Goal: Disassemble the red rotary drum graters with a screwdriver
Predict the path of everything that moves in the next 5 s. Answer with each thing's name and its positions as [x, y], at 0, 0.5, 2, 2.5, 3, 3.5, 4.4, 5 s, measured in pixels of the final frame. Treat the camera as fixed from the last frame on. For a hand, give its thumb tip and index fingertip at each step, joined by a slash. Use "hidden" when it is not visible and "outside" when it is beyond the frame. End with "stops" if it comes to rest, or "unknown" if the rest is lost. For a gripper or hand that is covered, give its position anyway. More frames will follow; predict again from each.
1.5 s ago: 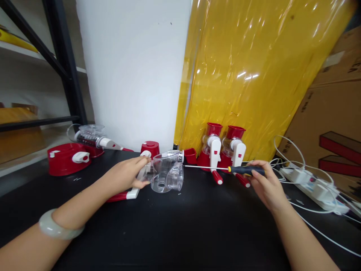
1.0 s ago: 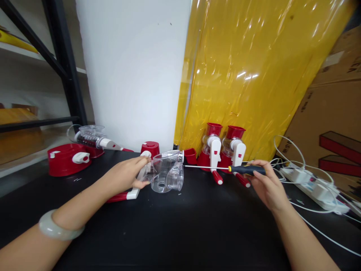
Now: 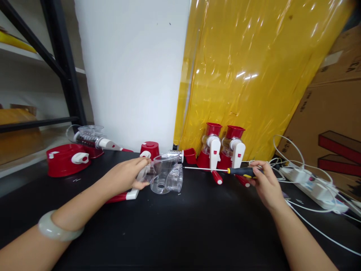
black and yellow screwdriver: [231, 171] [228, 170] [226, 171] [214, 156] [220, 160] [223, 163] [223, 163] [225, 166]
clear plastic grater housing: [161, 173] [160, 171] [159, 170] [149, 163] [154, 166] [155, 167] [154, 166] [151, 165]
small clear round cover: [177, 179] [176, 177] [175, 175] [166, 167] [171, 170] [172, 171] [171, 170] [167, 171]
left hand: [146, 182]/[149, 167] [145, 180]/[148, 165] [143, 177]/[147, 162] [135, 171]/[138, 155] [139, 175]/[143, 159] [140, 176]/[142, 160] [140, 173]/[144, 157] [141, 172]/[145, 152]
right hand: [253, 167]/[252, 166] [246, 168]/[244, 166] [250, 165]/[240, 166] [233, 143]/[224, 148] [240, 155]/[235, 152] [238, 152]/[232, 163] [241, 152]/[233, 162] [249, 161]/[245, 164]

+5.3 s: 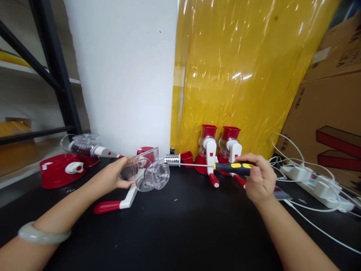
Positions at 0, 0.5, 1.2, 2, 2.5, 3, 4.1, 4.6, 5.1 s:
black and yellow screwdriver: [218, 166] [220, 166] [213, 159] [214, 163] [214, 160] [215, 160] [222, 160] [220, 159] [218, 160]
right hand: [249, 166]/[237, 163] [245, 164]/[247, 163] [236, 159]/[236, 151] [242, 157]/[234, 152] [232, 160]/[232, 153] [230, 157]/[232, 152] [242, 155]/[248, 154] [241, 158]/[248, 153] unknown

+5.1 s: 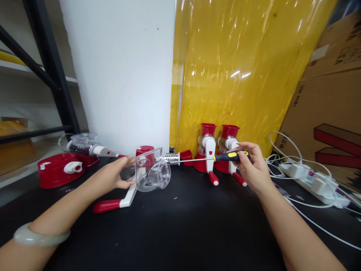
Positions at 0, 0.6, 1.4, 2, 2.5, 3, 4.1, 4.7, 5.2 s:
black and yellow screwdriver: [217, 158] [214, 158] [215, 163] [211, 165] [215, 165] [213, 168] [216, 171] stops
clear plastic grater housing: [148, 170] [147, 169] [148, 174] [148, 178] [151, 177] [143, 173] [111, 159] [108, 166] [112, 172]
small clear round cover: [164, 175] [164, 173] [165, 178] [164, 183] [168, 185] [167, 192] stops
left hand: [134, 182]/[136, 165] [133, 179]/[134, 164] [136, 182]/[138, 164] [135, 182]/[139, 167] [132, 177]/[140, 165] [125, 174]/[134, 160] [104, 173]/[97, 173] [110, 169]/[92, 180] [120, 171]/[102, 182]

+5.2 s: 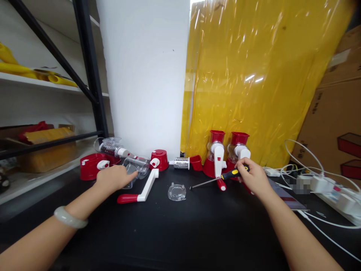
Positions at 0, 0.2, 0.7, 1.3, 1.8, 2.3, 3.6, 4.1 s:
black and yellow screwdriver: [224, 176] [223, 176] [227, 175] [230, 174] [233, 173] [232, 174] stops
small clear round cover: [177, 192] [177, 192] hidden hidden [180, 190] [178, 191] [123, 167] hidden
left hand: [139, 170]/[125, 178] [140, 169]/[124, 179] [188, 193]/[186, 188] [189, 193]/[191, 189] [184, 200]/[187, 189] [179, 195]/[184, 188] [126, 168]/[119, 167] [133, 168]/[121, 166]
right hand: [237, 165]/[237, 169] [237, 165]/[237, 169] [242, 162]/[240, 167] [245, 162]/[245, 164] [249, 162]/[247, 163] [247, 162]/[246, 164] [246, 163]/[245, 165] [246, 163]/[244, 165]

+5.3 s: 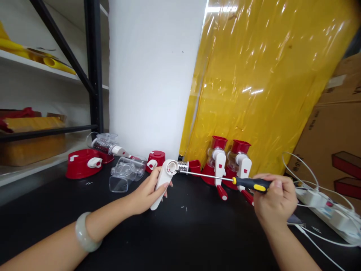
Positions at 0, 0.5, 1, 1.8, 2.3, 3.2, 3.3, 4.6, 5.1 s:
black and yellow screwdriver: [236, 181] [232, 183] [230, 184] [230, 185] [223, 184] [214, 181] [213, 181] [213, 180] [211, 179]
white crank handle with red grip: [161, 184] [163, 187] [164, 187] [164, 186] [164, 183] [161, 177] stops
left hand: [168, 184]/[169, 176] [170, 187]/[172, 177] [171, 188]/[172, 178] [171, 188]/[173, 179] [169, 187]/[169, 177] [164, 183]/[163, 177] [163, 183]/[162, 177] [162, 183]/[160, 178] [161, 182]/[159, 178]
right hand: [274, 179]/[267, 182] [270, 182]/[262, 184] [269, 183]/[260, 185] [270, 186]/[262, 186] [256, 187]/[245, 180] [237, 185]/[234, 176] [239, 179]/[230, 175] [233, 182]/[231, 175] [228, 187]/[232, 180]

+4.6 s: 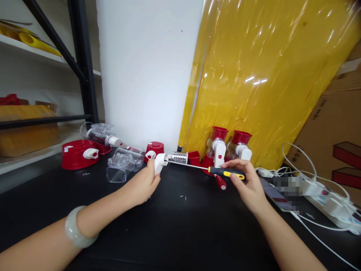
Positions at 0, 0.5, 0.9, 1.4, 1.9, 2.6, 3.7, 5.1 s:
black and yellow screwdriver: [212, 170] [210, 169] [210, 171] [211, 171] [210, 162] [198, 156] [212, 172] [208, 174]
left hand: [160, 173]/[158, 168] [158, 172]/[156, 168] [159, 172]/[157, 167] [160, 173]/[159, 168] [161, 169]/[160, 162] [159, 166]/[158, 158] [159, 175]/[158, 166] [156, 171]/[155, 162]
right hand: [232, 172]/[230, 165] [227, 177]/[232, 170] [230, 171]/[225, 168] [234, 174]/[230, 164] [227, 166]/[234, 158] [214, 164]/[216, 153] [227, 166]/[223, 176] [220, 167]/[214, 173]

